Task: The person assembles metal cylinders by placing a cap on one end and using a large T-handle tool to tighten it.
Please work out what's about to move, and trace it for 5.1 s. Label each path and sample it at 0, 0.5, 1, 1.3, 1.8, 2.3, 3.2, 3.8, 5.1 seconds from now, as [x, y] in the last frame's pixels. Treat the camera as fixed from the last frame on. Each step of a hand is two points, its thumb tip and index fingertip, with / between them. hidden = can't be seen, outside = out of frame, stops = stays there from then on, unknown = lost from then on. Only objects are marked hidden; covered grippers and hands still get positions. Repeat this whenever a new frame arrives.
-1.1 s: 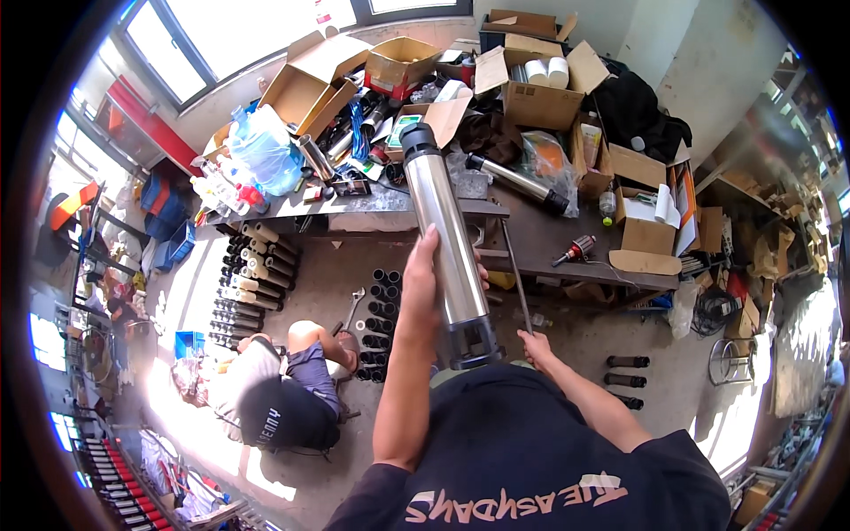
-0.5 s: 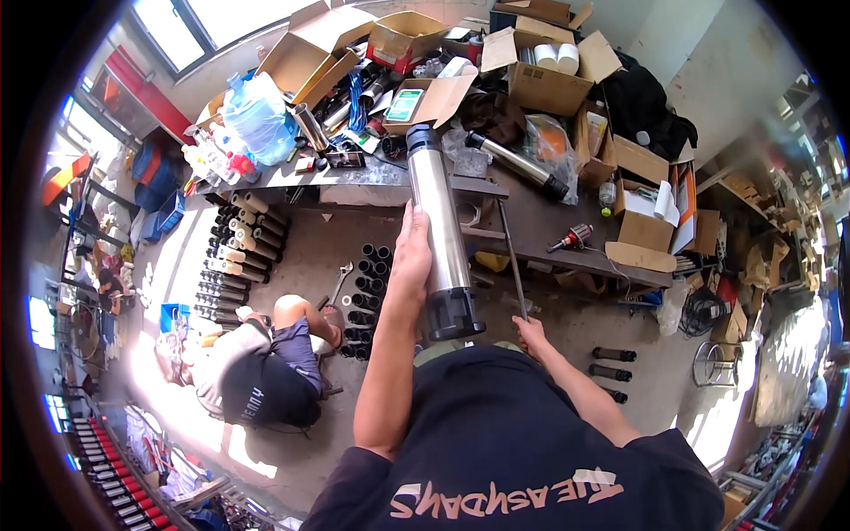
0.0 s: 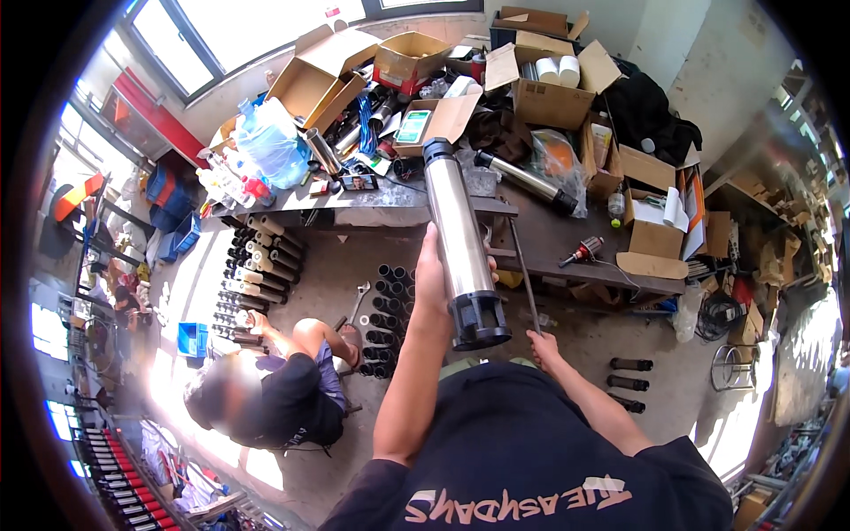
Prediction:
steel cylinder with black end caps: [460, 236] [462, 242] [474, 250] [472, 268] [459, 188] [464, 186] [494, 217] [469, 215] [457, 242]
long metal rod: [526, 276] [528, 280] [530, 288] [561, 274] [577, 216] [578, 183] [572, 247] [525, 247] [525, 253]
left hand: [432, 223]/[476, 226] [438, 218]/[464, 228] [448, 224]/[483, 240] [455, 251]/[484, 262] [451, 169]/[472, 178] [455, 157]/[469, 175] [485, 241]/[514, 221] [452, 269]/[506, 235] [456, 246]/[472, 229]
right hand: [528, 331]/[531, 340] [535, 328]/[537, 341] [539, 341]/[540, 351] [555, 346]/[560, 366] [597, 321]/[607, 334] [642, 233]/[656, 239] [565, 328]/[567, 346] [536, 311]/[538, 313] [547, 350]/[546, 358]

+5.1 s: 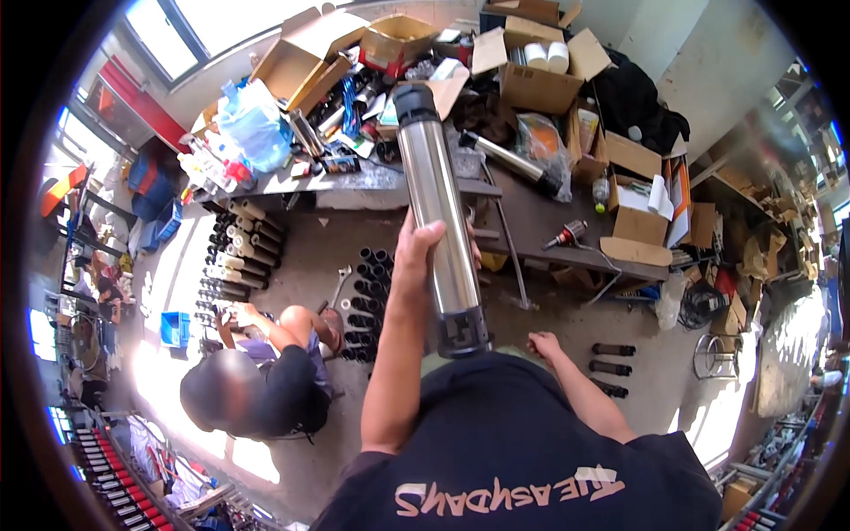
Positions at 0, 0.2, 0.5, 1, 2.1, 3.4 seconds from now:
steel cylinder with black end caps: [438, 219] [444, 216] [442, 201] [445, 229] [447, 226] [458, 215]
left hand: [438, 223]/[454, 207] [452, 218]/[452, 203] [438, 213]/[423, 175] [423, 205]/[455, 220] [419, 199]/[456, 213] [428, 214]/[472, 224]
right hand: [528, 333]/[527, 341] [526, 328]/[523, 337] [521, 331]/[520, 338] [534, 319]/[533, 324] [520, 297]/[535, 293] [510, 289]/[517, 292]

